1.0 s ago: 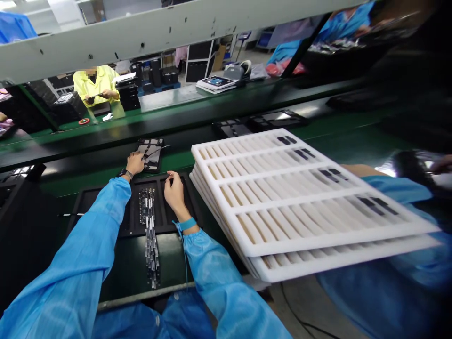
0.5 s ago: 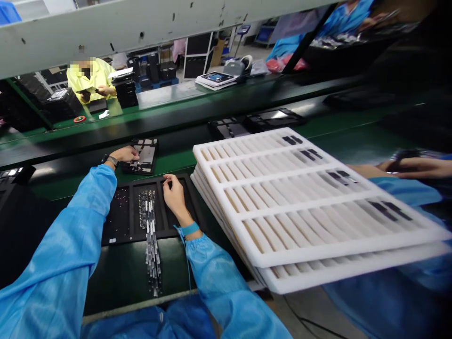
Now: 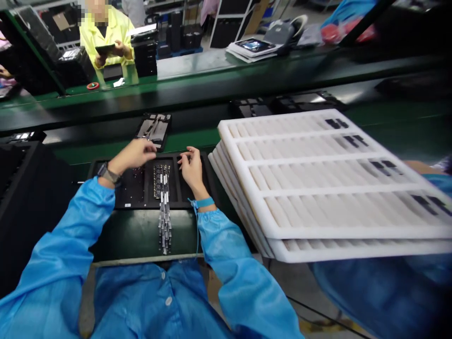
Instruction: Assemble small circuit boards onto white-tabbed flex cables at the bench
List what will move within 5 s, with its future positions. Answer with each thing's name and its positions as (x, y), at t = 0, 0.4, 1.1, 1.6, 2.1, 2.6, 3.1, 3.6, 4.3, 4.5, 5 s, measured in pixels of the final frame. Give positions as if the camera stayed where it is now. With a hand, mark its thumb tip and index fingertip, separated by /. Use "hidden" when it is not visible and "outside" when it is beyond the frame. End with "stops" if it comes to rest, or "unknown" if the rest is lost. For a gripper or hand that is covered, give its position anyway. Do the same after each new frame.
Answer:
small bunch of flex cables: hidden hidden (72, 172) (83, 241) (107, 227) (101, 229) (113, 227) stops
single white-tabbed flex cable with board end: hidden hidden hidden hidden hidden hidden (93, 210) (134, 198) (141, 200) stops
left hand: (152, 155)/(154, 150) (159, 182)/(161, 163) (63, 152)/(69, 155) (137, 224)/(141, 223) (140, 224)/(142, 223) (139, 225)/(140, 227) (99, 215)/(97, 199) (138, 183)/(133, 179) (145, 187)/(141, 184) stops
right hand: (183, 156)/(184, 148) (183, 159)/(182, 151) (182, 159)/(182, 152) (181, 153)/(184, 151) (172, 155)/(175, 155) (171, 155)/(173, 159) (164, 163)/(166, 166) (143, 187)/(147, 190) (141, 192)/(149, 195) stops

